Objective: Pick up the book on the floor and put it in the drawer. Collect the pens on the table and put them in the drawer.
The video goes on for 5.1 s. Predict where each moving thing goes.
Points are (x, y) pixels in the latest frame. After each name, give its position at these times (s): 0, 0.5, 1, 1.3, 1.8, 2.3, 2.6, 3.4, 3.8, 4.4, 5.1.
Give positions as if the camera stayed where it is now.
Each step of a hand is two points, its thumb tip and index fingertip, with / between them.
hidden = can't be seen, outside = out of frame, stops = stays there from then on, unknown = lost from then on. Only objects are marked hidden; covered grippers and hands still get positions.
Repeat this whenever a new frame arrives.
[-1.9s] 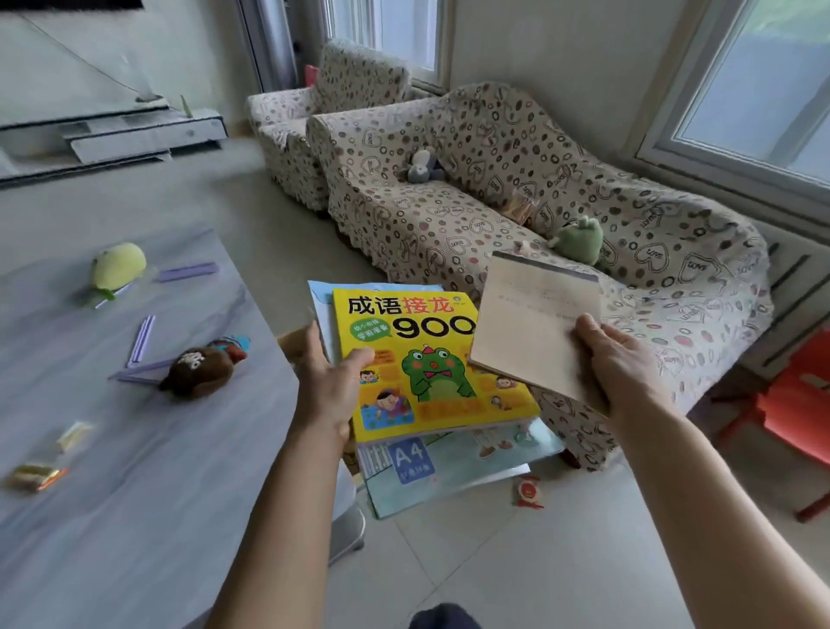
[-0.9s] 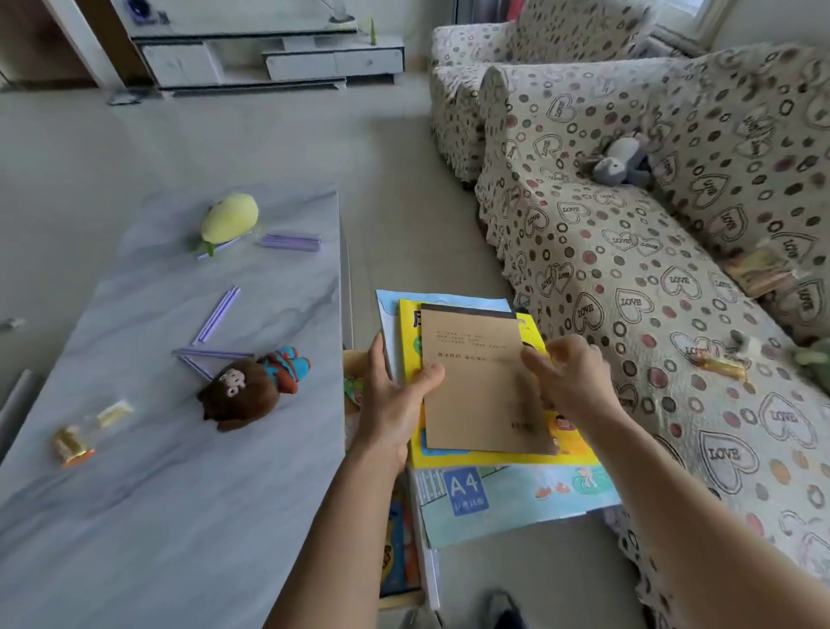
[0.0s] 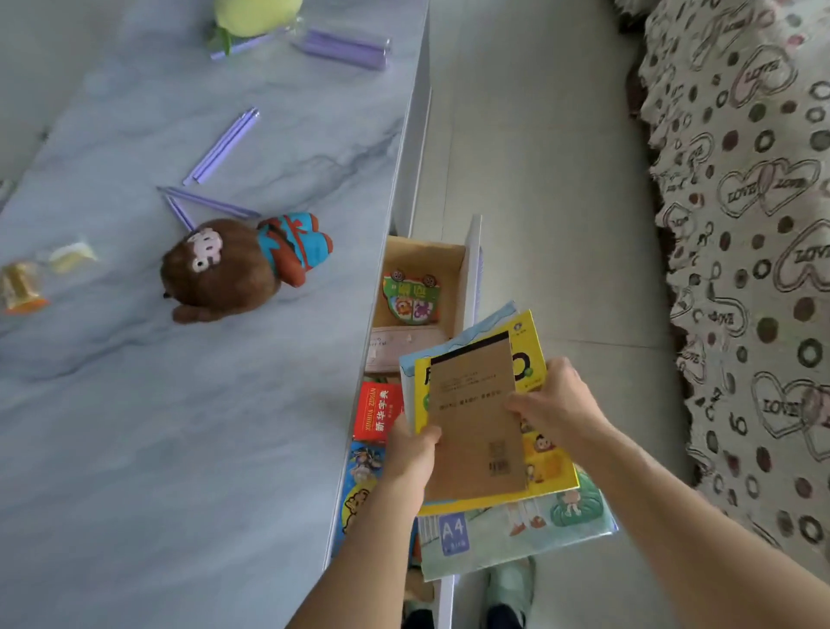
brown notebook: (475, 418) (407, 434) (391, 453) (388, 453) (390, 473) stops
stack of yellow and blue books: (499, 454) (422, 463) (417, 473) (408, 463) (411, 452) stops
left hand: (436, 426)/(422, 412) (362, 444)/(343, 430) (355, 452)/(354, 452) (371, 449)/(357, 451) (400, 419)/(381, 417) (321, 410)/(329, 401) (270, 399)/(293, 388) unknown
right hand: (506, 402)/(524, 386) (445, 432)/(449, 413) (411, 474)/(444, 446) (404, 466)/(445, 431) (421, 423)/(422, 396) (426, 399)/(412, 380) (455, 393)/(430, 367) outside outside outside (329, 43)/(345, 35)

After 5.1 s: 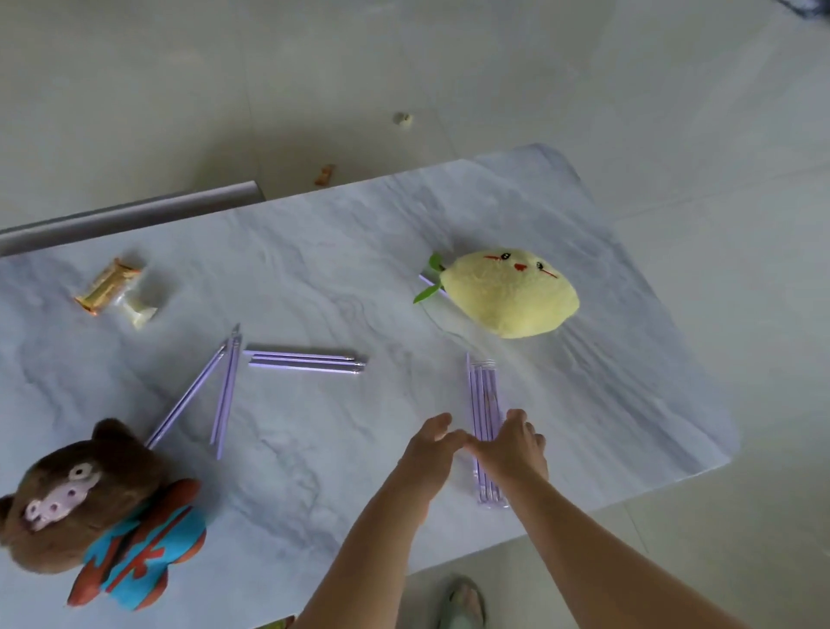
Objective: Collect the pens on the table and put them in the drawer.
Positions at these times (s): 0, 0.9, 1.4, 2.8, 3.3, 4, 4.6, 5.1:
clear jar of purple pencils: (486, 425) (323, 358) (275, 376) (189, 446) (52, 430) outside hidden outside
small bunch of purple pencils: (305, 361) (305, 361) (305, 361) (294, 362) (129, 245) hidden hidden hidden
left hand: (471, 430)/(453, 413) (347, 366)/(326, 339) (306, 371)/(267, 350) (211, 432)/(173, 418) (99, 442)/(24, 407) outside unknown
right hand: (456, 433)/(504, 424) (359, 365)/(350, 349) (444, 319)/(452, 291) (329, 396)/(322, 375) (95, 248)/(141, 281) unknown

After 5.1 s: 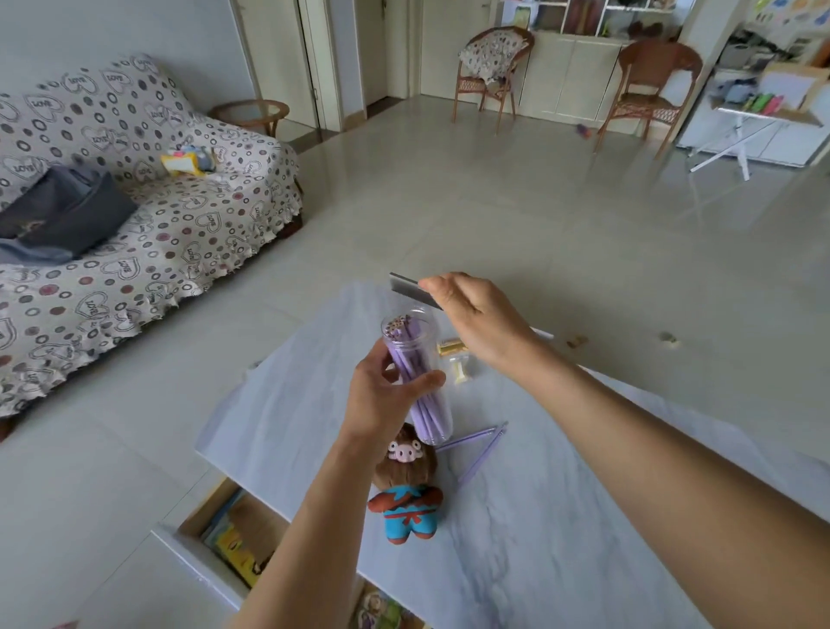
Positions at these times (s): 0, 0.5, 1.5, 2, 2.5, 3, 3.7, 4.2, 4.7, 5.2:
clear jar of purple pencils: (419, 379) (432, 395) (437, 415) (439, 395) (421, 379) (383, 399) (449, 455) (481, 560) outside (43, 577)
bunch of several purple pencils: (476, 447) (476, 448) (476, 466) (495, 320) (442, 240) (405, 231) hidden hidden hidden hidden
left hand: (441, 378)/(422, 351) (449, 412)/(430, 395) (447, 440)/(434, 423) (454, 413)/(437, 389) (439, 387)/(422, 354) (412, 390)/(392, 351) (474, 413)/(447, 364) (474, 470)/(442, 419) (303, 532)/(253, 494) (154, 546)/(131, 509)
right hand: (429, 280)/(426, 298) (490, 436)/(482, 427) (492, 473)/(490, 460) (481, 314)/(482, 333) (421, 239)/(434, 266) (364, 246)/(386, 270) (355, 314)/(350, 315) (338, 447)/(298, 381) (173, 585)/(171, 400) (83, 581)/(88, 518)

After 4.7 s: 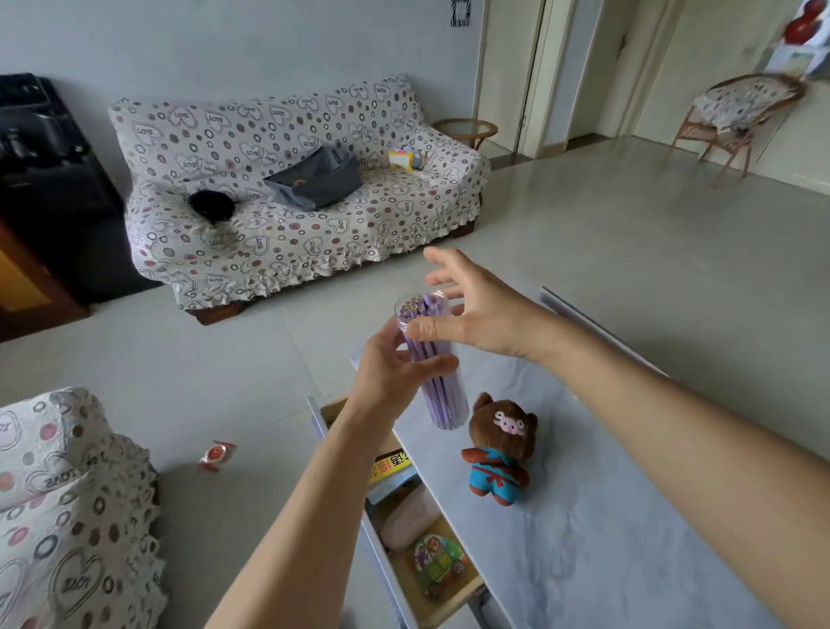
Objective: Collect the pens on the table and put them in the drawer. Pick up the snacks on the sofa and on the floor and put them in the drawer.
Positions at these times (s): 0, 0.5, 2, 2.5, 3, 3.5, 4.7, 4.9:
clear jar of purple pencils: (433, 361) (309, 337) (380, 508) (387, 498) (387, 498) hidden hidden hidden
wooden drawer with gray front: (396, 512) (396, 512) (396, 512) (376, 507) (380, 501) (401, 479) (327, 421) (327, 421)
left hand: (456, 362)/(438, 325) (343, 368)/(338, 342) (357, 492)/(358, 494) (349, 489)/(354, 495) (364, 488)/(367, 486) (401, 465)/(408, 458) (318, 358)/(325, 355) (295, 324)/(299, 321)
right hand: (403, 327)/(421, 248) (311, 361)/(320, 333) (385, 524)/(391, 517) (346, 499)/(337, 504) (352, 513)/(358, 501) (396, 482)/(401, 471) (358, 370)/(358, 367) (350, 340)/(350, 334)

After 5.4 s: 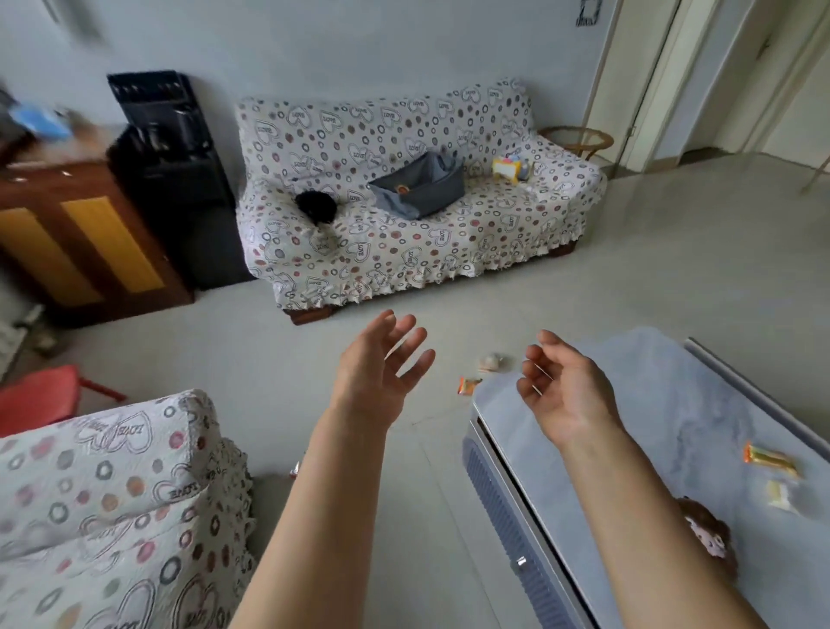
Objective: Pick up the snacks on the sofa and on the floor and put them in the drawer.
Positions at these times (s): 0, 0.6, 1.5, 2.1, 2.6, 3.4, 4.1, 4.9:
left hand: (400, 320)/(402, 314) (162, 454)/(162, 448) unknown
right hand: (539, 350)/(538, 336) (492, 333)/(487, 318) outside unknown

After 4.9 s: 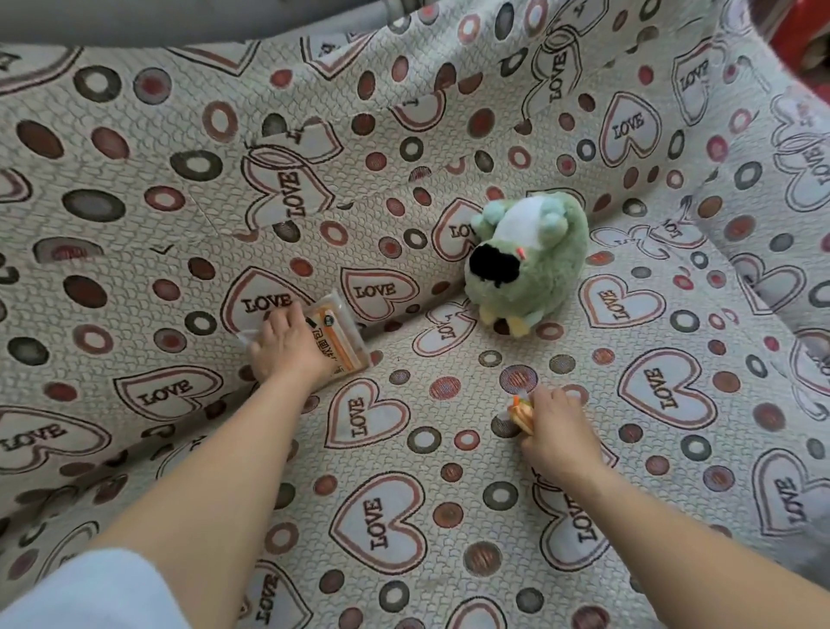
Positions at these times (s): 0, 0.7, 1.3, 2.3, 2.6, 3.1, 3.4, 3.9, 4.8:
packaged bread slice: (318, 340) (420, 375) outside outside outside outside outside outside outside
small gold-orange snack packet: (521, 414) (639, 405) outside outside outside outside outside outside outside
small pale snack in clear wrapper: (567, 408) (601, 400) outside outside outside outside outside outside outside
left hand: (337, 355)/(291, 298) (437, 375)/(412, 373) outside outside outside outside outside outside outside
right hand: (534, 435)/(534, 404) (582, 421)/(595, 409) outside outside outside outside outside outside outside

